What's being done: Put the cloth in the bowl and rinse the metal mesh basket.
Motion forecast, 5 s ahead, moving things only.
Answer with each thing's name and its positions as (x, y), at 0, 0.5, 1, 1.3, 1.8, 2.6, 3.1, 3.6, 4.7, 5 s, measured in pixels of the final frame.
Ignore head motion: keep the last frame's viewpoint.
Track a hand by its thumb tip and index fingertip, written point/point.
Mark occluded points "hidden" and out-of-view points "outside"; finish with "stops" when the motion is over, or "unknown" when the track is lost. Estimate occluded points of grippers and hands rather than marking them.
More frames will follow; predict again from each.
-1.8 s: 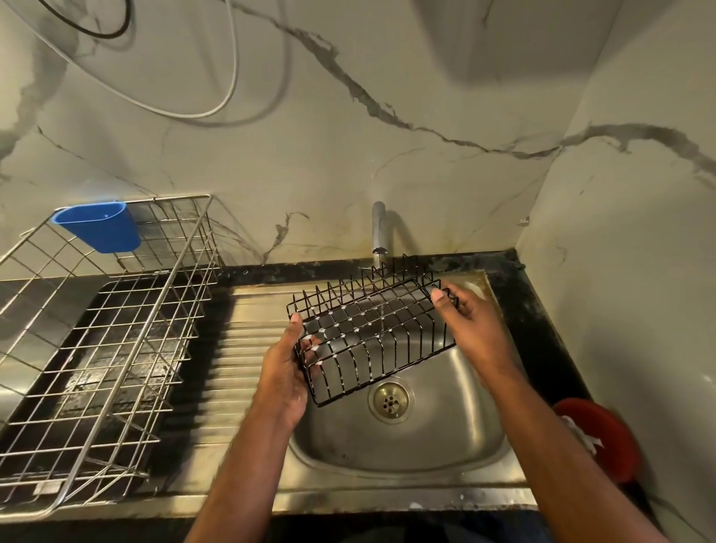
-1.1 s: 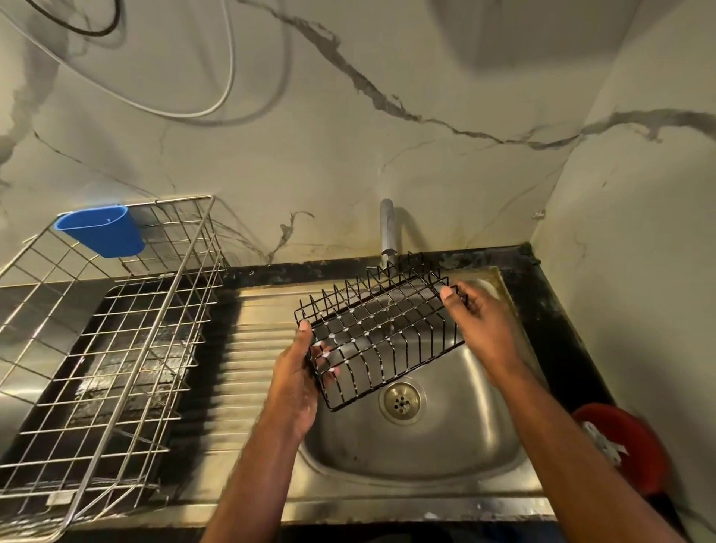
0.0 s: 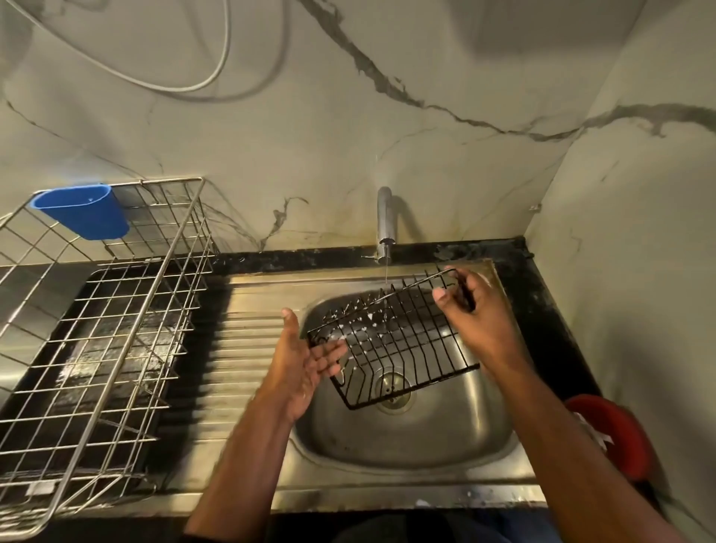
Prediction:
black wire mesh basket: (394, 338) (391, 311) (423, 312) (444, 321) (448, 309) (453, 295) (460, 283) (451, 288) (461, 277) (457, 279)
left hand: (286, 310)/(318, 327) (304, 303)/(323, 319) (362, 286)/(352, 298) (380, 301)/(378, 286) (371, 298)/(380, 283) (373, 289)/(378, 286) (383, 282)/(389, 274) (371, 285)/(377, 280) (383, 283)/(384, 274) (384, 276)/(389, 272)
right hand: (439, 289)/(444, 270) (458, 282)/(449, 274) (486, 299)/(484, 297) (517, 313)/(508, 310) (524, 308)/(513, 300) (524, 295)/(515, 286) (520, 306)/(518, 291) (516, 302)/(509, 289) (528, 296)/(519, 281) (509, 297)/(507, 281)

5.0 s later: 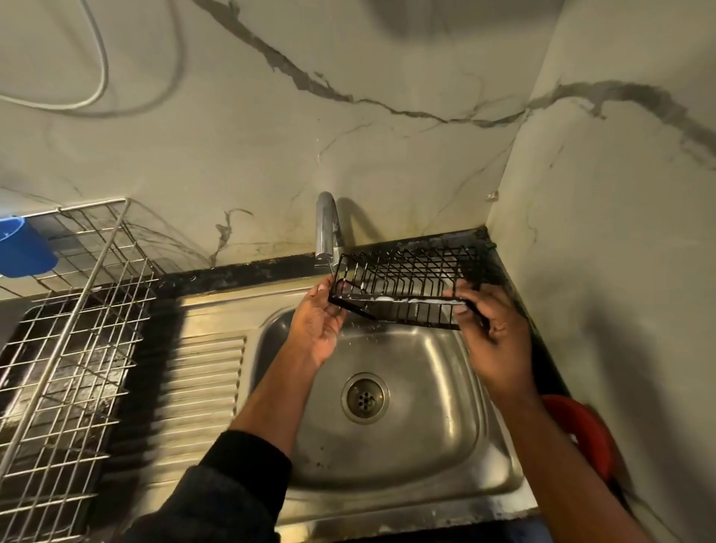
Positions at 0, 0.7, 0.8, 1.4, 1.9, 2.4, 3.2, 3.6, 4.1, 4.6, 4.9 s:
black wire mesh basket: (405, 288) (414, 298) (408, 302) (378, 324) (370, 322) (386, 318) (376, 309) (378, 315) (370, 316) (367, 314) (364, 309)
left hand: (332, 289)/(339, 283) (337, 282)/(351, 276) (333, 288)/(345, 282) (298, 301)/(304, 308) (309, 296)/(297, 291) (309, 313)/(300, 308) (295, 303)/(288, 296) (294, 305)/(294, 305) (284, 306)/(290, 302) (282, 305)/(286, 300) (277, 307)/(275, 297)
right hand: (455, 306)/(452, 290) (451, 302)/(453, 282) (445, 303)/(445, 285) (444, 309)/(433, 305) (453, 283)/(431, 305) (441, 269)/(442, 295) (442, 267)/(441, 269) (448, 272)/(444, 277) (441, 273)/(432, 279) (442, 272)/(430, 274) (439, 270)/(426, 271)

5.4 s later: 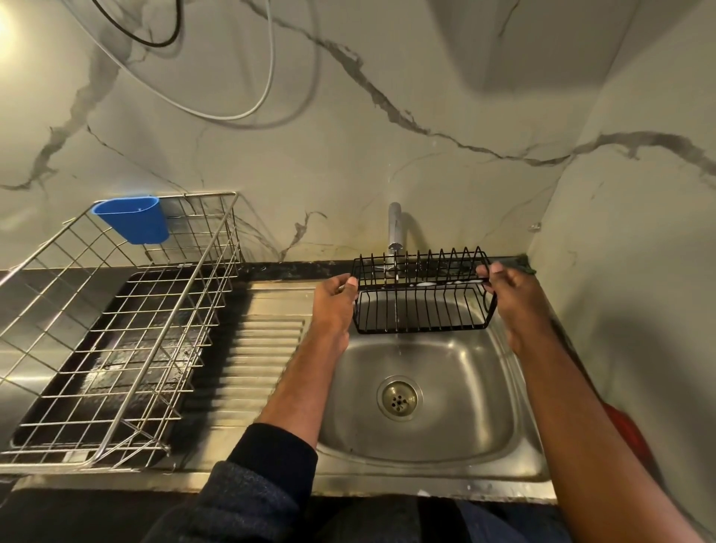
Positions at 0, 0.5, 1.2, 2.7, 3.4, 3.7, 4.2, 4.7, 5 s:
black wire mesh basket: (424, 291) (425, 286) (429, 287) (455, 280) (462, 267) (461, 267) (433, 271) (428, 278) (430, 283)
left hand: (355, 282)/(350, 276) (365, 304)/(364, 297) (370, 317)/(364, 301) (393, 316)/(387, 299) (397, 311)/(389, 293) (395, 314)/(388, 292) (377, 319)/(367, 286) (369, 321)/(359, 289) (370, 323)/(362, 292)
right hand: (495, 264)/(481, 266) (496, 279)/(483, 280) (503, 286)/(487, 281) (534, 278)/(521, 276) (531, 280)/(523, 280) (527, 281)/(519, 277) (505, 274)/(499, 276) (505, 272)/(493, 270) (513, 276)/(499, 272)

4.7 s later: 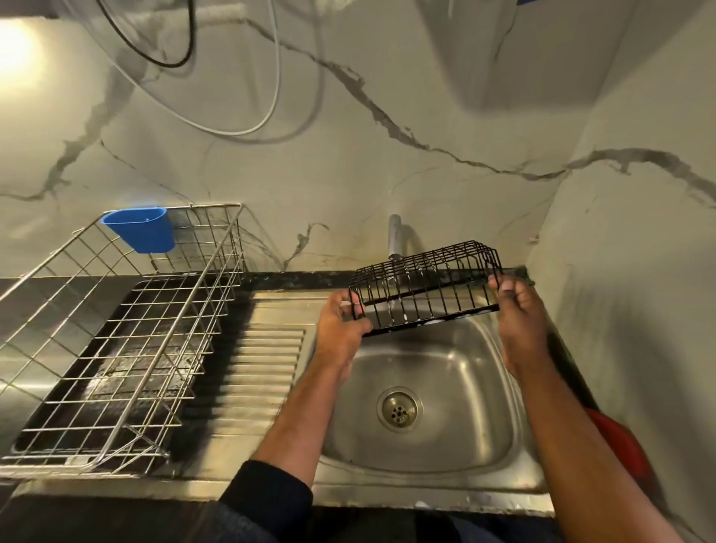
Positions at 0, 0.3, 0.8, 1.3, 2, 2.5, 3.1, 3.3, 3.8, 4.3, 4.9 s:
black wire mesh basket: (426, 288) (428, 292) (417, 293) (417, 292) (401, 295) (394, 293) (386, 293) (384, 291) (371, 290) (363, 292) (353, 297)
left hand: (368, 330)/(359, 298) (369, 331)/(362, 301) (359, 326)/(351, 300) (359, 327)/(352, 303) (346, 322)/(338, 305) (340, 321)/(331, 301) (330, 318)/(322, 289) (327, 319)/(321, 293) (314, 317)/(307, 291) (306, 320)/(298, 294) (296, 327)/(288, 303)
right hand: (502, 282)/(489, 281) (509, 286)/(495, 282) (494, 298)/(483, 293) (492, 294)/(481, 290) (475, 296)/(463, 295) (468, 292)/(457, 292) (459, 290)/(450, 289) (458, 288)/(449, 287) (444, 289)/(434, 287) (436, 288)/(427, 290) (425, 291)/(417, 292)

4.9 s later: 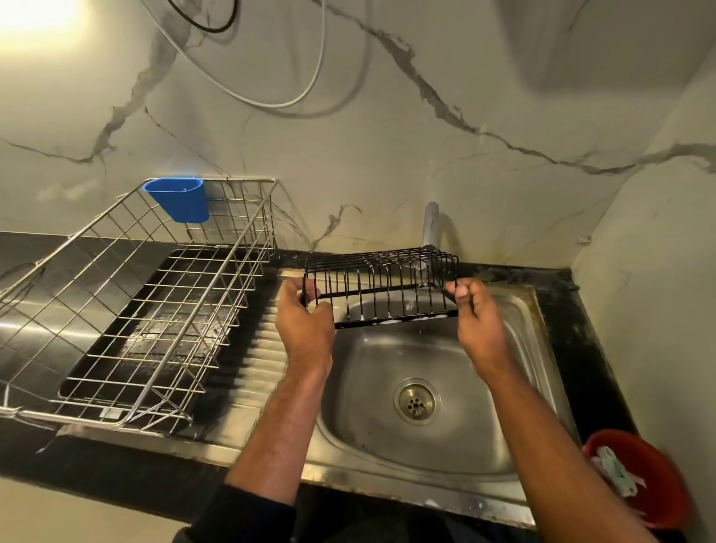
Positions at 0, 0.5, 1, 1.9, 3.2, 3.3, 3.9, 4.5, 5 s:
black wire mesh basket: (381, 287) (380, 286) (372, 290) (426, 324) (455, 312) (457, 310) (456, 324) (469, 331) (470, 342)
left hand: (321, 312)/(315, 287) (329, 316)/(320, 296) (338, 332)/(323, 320) (349, 279)/(337, 283) (390, 290)/(395, 283) (389, 289)/(394, 283) (392, 274)/(394, 277) (411, 276)/(413, 277) (410, 293)/(413, 289)
right hand: (459, 287)/(449, 288) (458, 291)/(450, 288) (453, 291)/(449, 280) (499, 275)/(491, 271) (528, 289)/(518, 296) (530, 288)/(520, 296) (534, 291)/(525, 298) (546, 299)/(550, 291) (544, 308)/(549, 300)

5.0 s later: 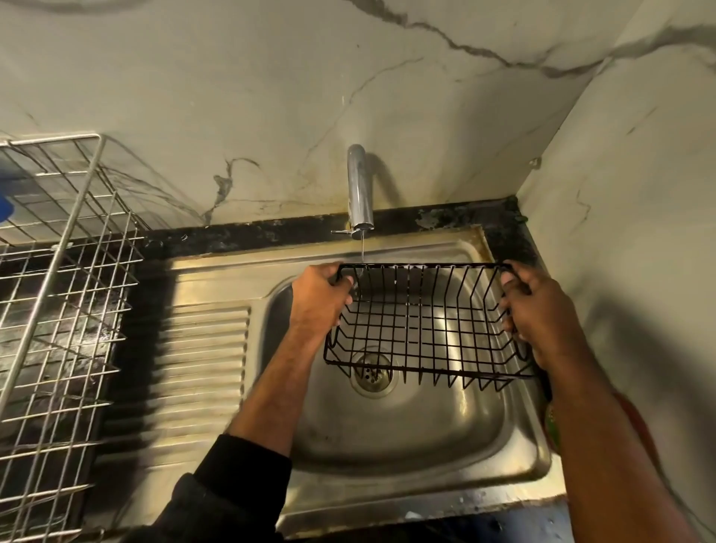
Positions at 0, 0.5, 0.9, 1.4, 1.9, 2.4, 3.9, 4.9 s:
black wire mesh basket: (427, 324) (419, 323) (421, 315) (416, 315) (402, 314) (391, 312) (400, 310) (384, 310)
left hand: (347, 275)/(349, 266) (335, 283)/(339, 279) (332, 279)/(337, 275) (325, 279)/(332, 276) (307, 283)/(315, 283) (297, 285)/(304, 284) (308, 285)/(316, 286) (293, 286)/(306, 295)
right hand: (508, 270)/(510, 256) (495, 276)/(492, 264) (492, 269)/(491, 254) (488, 267)/(489, 250) (473, 264)/(474, 247) (459, 261)/(460, 241) (469, 260)/(468, 242) (451, 260)/(450, 241)

